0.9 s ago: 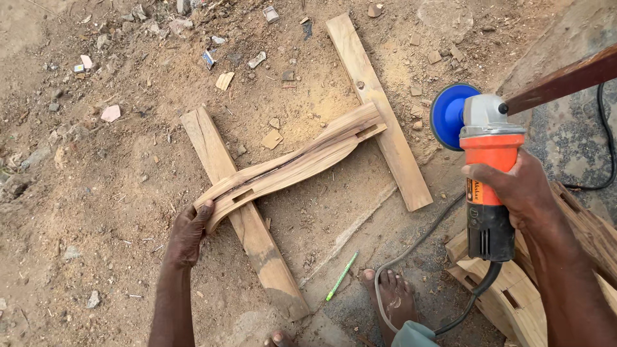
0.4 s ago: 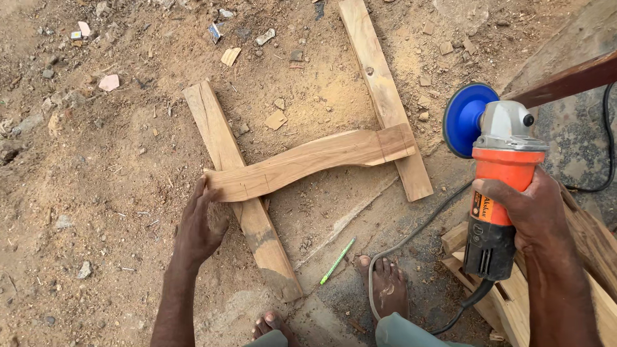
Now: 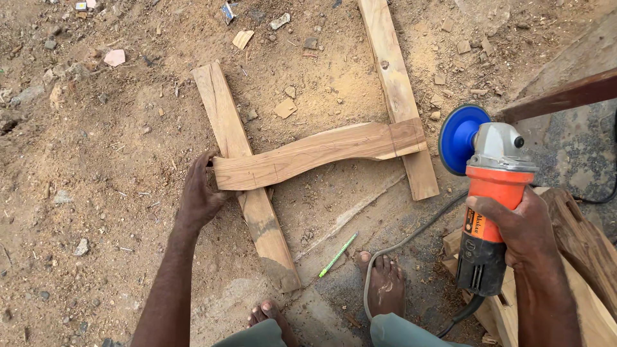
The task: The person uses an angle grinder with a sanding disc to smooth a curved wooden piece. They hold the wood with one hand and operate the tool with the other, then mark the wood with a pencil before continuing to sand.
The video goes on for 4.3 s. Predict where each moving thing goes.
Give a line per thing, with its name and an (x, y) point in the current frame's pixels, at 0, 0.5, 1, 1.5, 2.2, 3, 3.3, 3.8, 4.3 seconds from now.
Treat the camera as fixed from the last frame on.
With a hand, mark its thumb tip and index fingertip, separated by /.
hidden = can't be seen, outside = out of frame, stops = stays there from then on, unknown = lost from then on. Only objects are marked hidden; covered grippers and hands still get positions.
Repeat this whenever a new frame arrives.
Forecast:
orange angle grinder with blue sanding disc: (496, 189) (480, 188) (331, 186) (292, 181) (286, 185) (339, 174) (348, 177) (305, 207) (349, 192)
curved wooden piece: (320, 150) (323, 135) (332, 124) (331, 126) (333, 126) (338, 125) (340, 121) (332, 129) (335, 127)
left hand: (238, 193)/(213, 150) (249, 196)/(222, 151) (259, 184)/(228, 135) (263, 182)/(234, 135) (260, 186)/(233, 139) (256, 192)/(234, 147) (256, 191)/(234, 146) (255, 187)/(233, 142) (253, 191)/(231, 147)
right hand: (473, 202)/(480, 186) (459, 201)/(466, 181) (323, 214)/(325, 180) (284, 208)/(289, 174) (280, 213)/(288, 176) (329, 200)/(342, 171) (337, 203)/(345, 172) (300, 235)/(310, 195) (337, 219)/(352, 182)

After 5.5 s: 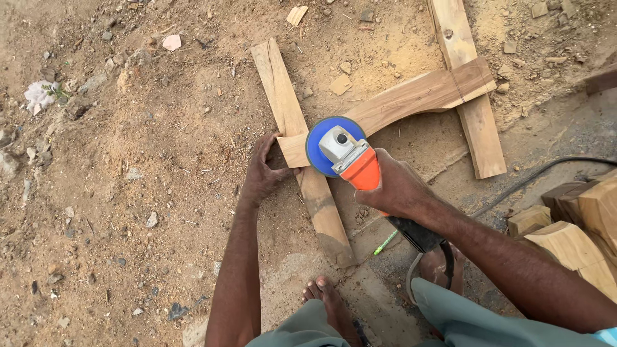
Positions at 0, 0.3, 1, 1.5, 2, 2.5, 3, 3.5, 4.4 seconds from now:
orange angle grinder with blue sanding disc: (362, 171) (395, 157) (380, 173) (424, 142) (478, 123) (534, 103) (385, 167) (468, 141) (556, 115)
curved wooden piece: (388, 107) (391, 103) (382, 108) (370, 106) (369, 108) (371, 107) (373, 104) (369, 107) (371, 111)
left hand: (304, 174)/(282, 130) (300, 175)/(281, 133) (309, 176)/(293, 131) (308, 169)/(297, 124) (305, 171)/(296, 127) (306, 169)/(295, 125) (309, 168)/(297, 124) (304, 172)/(295, 128) (305, 172)/(294, 129)
right hand: (359, 196)/(370, 160) (388, 185)/(402, 152) (378, 198)/(384, 160) (417, 165)/(424, 135) (464, 145)/(470, 122) (509, 126)/(515, 106) (384, 189)/(386, 153) (456, 163)/(463, 136) (533, 129)/(541, 112)

